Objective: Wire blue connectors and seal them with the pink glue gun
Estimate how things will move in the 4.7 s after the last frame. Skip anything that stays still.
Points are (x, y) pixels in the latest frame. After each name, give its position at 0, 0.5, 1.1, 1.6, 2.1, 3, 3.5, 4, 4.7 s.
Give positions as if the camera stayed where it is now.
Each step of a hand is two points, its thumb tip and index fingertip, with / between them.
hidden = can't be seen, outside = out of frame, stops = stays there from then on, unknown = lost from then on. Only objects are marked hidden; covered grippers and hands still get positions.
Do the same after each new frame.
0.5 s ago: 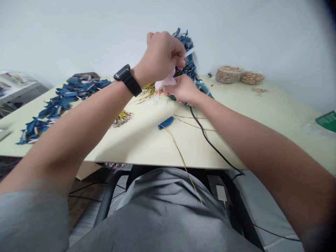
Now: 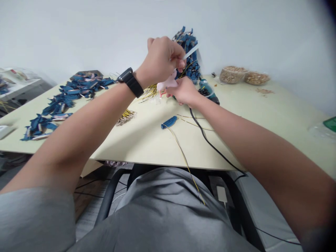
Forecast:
pink hot glue gun: (169, 82) (170, 80) (168, 82) (167, 85) (167, 87) (167, 90) (177, 80) (187, 85) (205, 94)
right hand: (163, 92)/(168, 92) (164, 90)/(168, 90) (167, 96)/(169, 96) (167, 99)/(169, 100) (167, 101)/(169, 102) (168, 103)/(170, 105) (176, 97)/(177, 99) unknown

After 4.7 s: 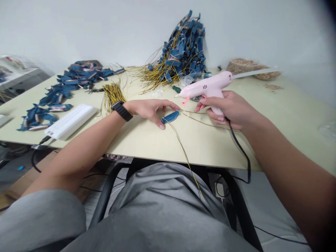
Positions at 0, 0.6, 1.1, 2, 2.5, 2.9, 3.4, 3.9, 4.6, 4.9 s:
pink hot glue gun: (211, 85) (210, 86) (201, 95) (193, 99) stops
left hand: (164, 130)/(181, 113) (162, 130)/(179, 113) (164, 129)/(177, 117) (159, 128)/(168, 122) (160, 127)/(167, 120) (161, 127)/(168, 121) (160, 128)/(167, 121) (156, 130)/(170, 120) (161, 126)/(169, 120) (159, 126)/(168, 121)
right hand: (195, 103)/(201, 106) (194, 103)/(200, 107) (186, 111)/(193, 117) (180, 116)/(188, 122) (179, 117)/(188, 122) (177, 116)/(190, 120) (178, 116)/(188, 121) (177, 116)/(190, 121) stops

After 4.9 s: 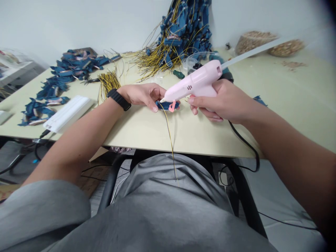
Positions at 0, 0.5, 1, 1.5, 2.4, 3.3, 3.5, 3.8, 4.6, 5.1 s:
pink hot glue gun: (197, 81) (197, 82) (197, 82) (197, 82) (198, 82) (199, 81) (199, 82) (198, 83) (199, 87) (202, 86)
left hand: (159, 115)/(168, 110) (158, 117)/(169, 111) (159, 118)/(170, 111) (161, 115)/(168, 110) (157, 118)/(167, 110) (158, 117)/(171, 110) (156, 118)/(171, 111) (154, 119)/(171, 110) (158, 123)/(176, 112) (161, 121)/(175, 112)
right hand: (179, 103)/(195, 106) (181, 103)/(193, 105) (182, 103)/(193, 104) (182, 103)/(194, 105) (181, 106)/(194, 106) (186, 103)/(195, 109) (187, 105)/(196, 110) (186, 106)/(196, 110) (193, 109)/(197, 113) (194, 107)/(202, 111)

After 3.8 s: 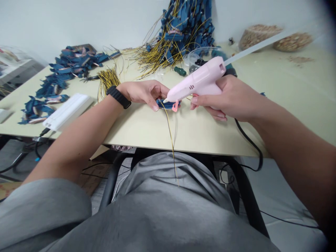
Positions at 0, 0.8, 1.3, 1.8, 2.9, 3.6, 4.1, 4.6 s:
pink hot glue gun: (200, 80) (201, 84) (204, 83) hidden hidden (320, 76) (321, 79) (319, 76)
left hand: (154, 118)/(171, 108) (158, 122)/(176, 110) (161, 119)/(176, 110) (159, 118)/(177, 107) (158, 118)/(179, 106) (155, 117)/(181, 101) (156, 118)/(181, 101) (154, 119)/(183, 98)
right hand: (188, 103)/(197, 108) (195, 107)/(198, 111) (195, 105)/(204, 109) unknown

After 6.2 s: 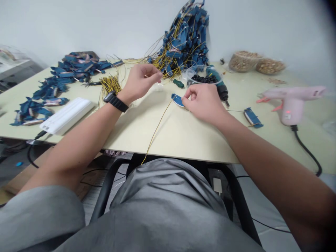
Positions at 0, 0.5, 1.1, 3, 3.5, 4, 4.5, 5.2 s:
blue connector with yellow wire: (179, 101) (174, 105) stops
single yellow-black wire: hidden hidden hidden hidden hidden (86, 67) (159, 136) (164, 137)
left hand: (164, 73)/(162, 80) (134, 96)/(134, 92) (134, 91)/(131, 90) unknown
right hand: (186, 101)/(184, 103) (177, 105)/(177, 106) (175, 98)/(177, 102) (184, 98)/(185, 102) (183, 97)/(184, 103) (184, 89)/(185, 94) (179, 100)/(190, 105) (177, 105)/(185, 105)

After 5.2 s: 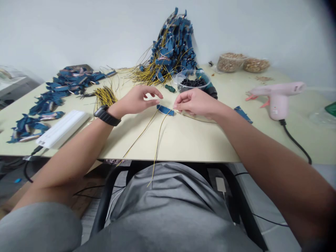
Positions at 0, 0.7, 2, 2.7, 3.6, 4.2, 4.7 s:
single yellow-black wire: (158, 141) (159, 142) (159, 143) (159, 141) (154, 144) (153, 144) (150, 145)
left hand: (161, 103)/(162, 100) (165, 115)/(171, 111) (170, 114)/(172, 112) (165, 112)/(168, 109) (167, 116)/(166, 116) stops
right hand: (168, 110)/(176, 109) (172, 109)/(175, 111) (166, 112)/(176, 111) (172, 111)/(175, 111) (171, 114)/(174, 114) (176, 114)/(176, 117) (176, 114)/(178, 117)

